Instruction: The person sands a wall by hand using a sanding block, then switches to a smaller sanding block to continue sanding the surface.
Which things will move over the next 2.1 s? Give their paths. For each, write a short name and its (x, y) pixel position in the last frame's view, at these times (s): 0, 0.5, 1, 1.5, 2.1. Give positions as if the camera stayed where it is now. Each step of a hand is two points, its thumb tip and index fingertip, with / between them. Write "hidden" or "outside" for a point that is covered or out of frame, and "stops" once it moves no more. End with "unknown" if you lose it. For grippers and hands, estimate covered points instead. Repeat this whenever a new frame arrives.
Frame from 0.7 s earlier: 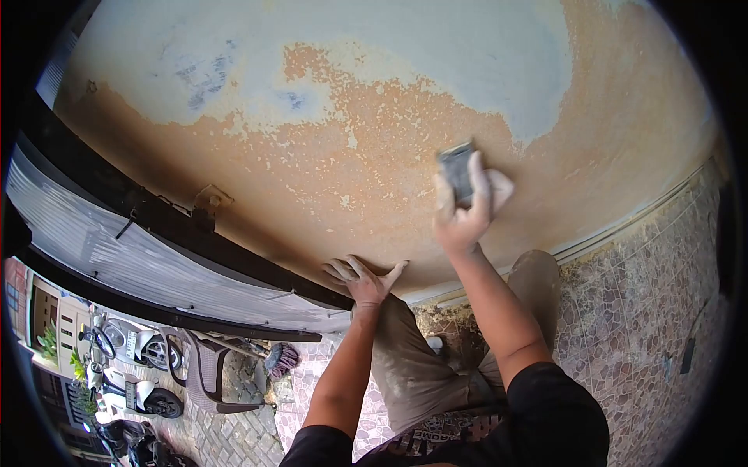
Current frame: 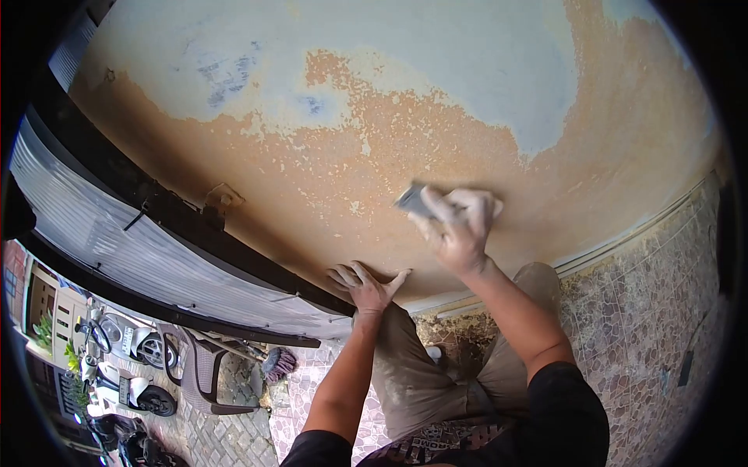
dark gray sanding block: (423, 203) (487, 171) (500, 154) (521, 157) (400, 250)
right hand: (418, 214)/(426, 191) (469, 173)/(503, 152) (474, 157)/(516, 137) (494, 157)/(533, 145) (406, 251)/(405, 235)

